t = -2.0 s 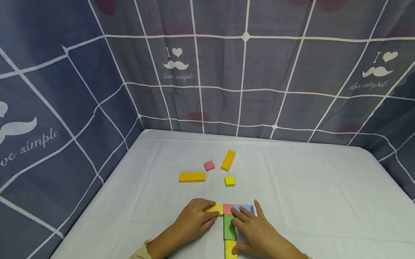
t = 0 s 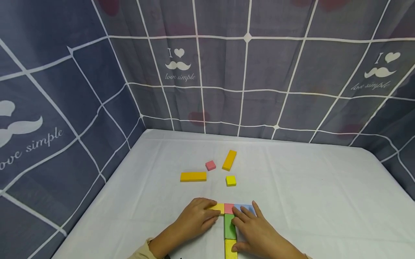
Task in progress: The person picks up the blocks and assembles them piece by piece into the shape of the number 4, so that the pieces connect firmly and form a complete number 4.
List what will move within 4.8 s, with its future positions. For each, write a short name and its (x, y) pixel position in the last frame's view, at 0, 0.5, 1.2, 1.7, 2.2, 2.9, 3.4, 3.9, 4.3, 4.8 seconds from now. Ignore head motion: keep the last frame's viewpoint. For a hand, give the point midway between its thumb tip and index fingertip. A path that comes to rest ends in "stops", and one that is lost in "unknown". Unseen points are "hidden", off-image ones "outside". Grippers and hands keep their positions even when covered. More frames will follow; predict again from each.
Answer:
long orange block: (230, 160) (230, 160) (230, 160) (230, 160) (230, 160) (230, 160) (230, 160) (230, 162) (236, 166) (246, 185)
left hand: (218, 219) (216, 218) (216, 219) (216, 218) (217, 218) (224, 175) (229, 162) (229, 164) (236, 169) (246, 189)

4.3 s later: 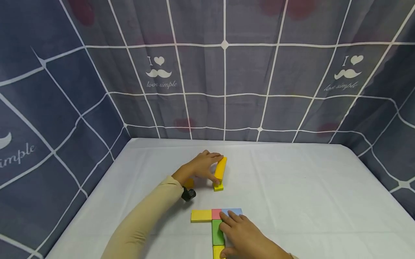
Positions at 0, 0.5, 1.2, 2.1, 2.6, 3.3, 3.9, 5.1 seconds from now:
long orange block: (220, 169) (231, 188) (219, 189) (227, 191) (212, 189) (214, 192) stops
left hand: (221, 172) (231, 192) (222, 194) (228, 195) (213, 195) (215, 196) (215, 197) (185, 184)

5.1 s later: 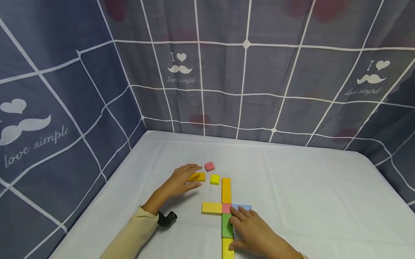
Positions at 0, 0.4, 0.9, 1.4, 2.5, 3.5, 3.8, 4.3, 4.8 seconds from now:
small yellow square block: (215, 179) (215, 179) (215, 179) (215, 179) (215, 180) (211, 185) (199, 192) (196, 202) (196, 205)
left hand: (199, 178) (200, 180) (204, 180) (205, 182) (214, 184) (209, 187) (198, 193) (196, 203) (197, 204)
right hand: (229, 242) (229, 240) (226, 236) (227, 237) (223, 234) stops

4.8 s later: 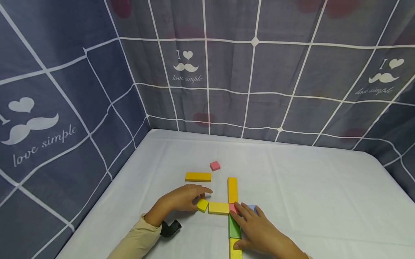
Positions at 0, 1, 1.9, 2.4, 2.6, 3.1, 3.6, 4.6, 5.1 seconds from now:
long orange block: (198, 176) (198, 176) (200, 181) (204, 182) (206, 186) (209, 186) stops
left hand: (203, 204) (203, 207) (187, 187) (192, 190) (195, 193) (202, 191) (206, 193) stops

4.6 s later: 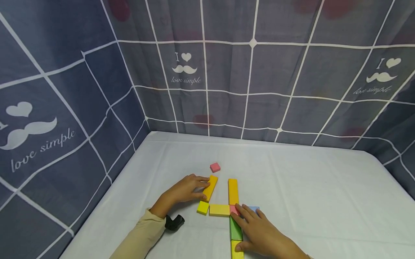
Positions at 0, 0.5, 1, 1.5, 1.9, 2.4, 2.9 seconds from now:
left hand: (207, 194) (207, 196) (207, 196) (211, 181) (214, 171) (216, 176) (216, 176)
right hand: (232, 236) (231, 238) (230, 238) (231, 237) (230, 241) stops

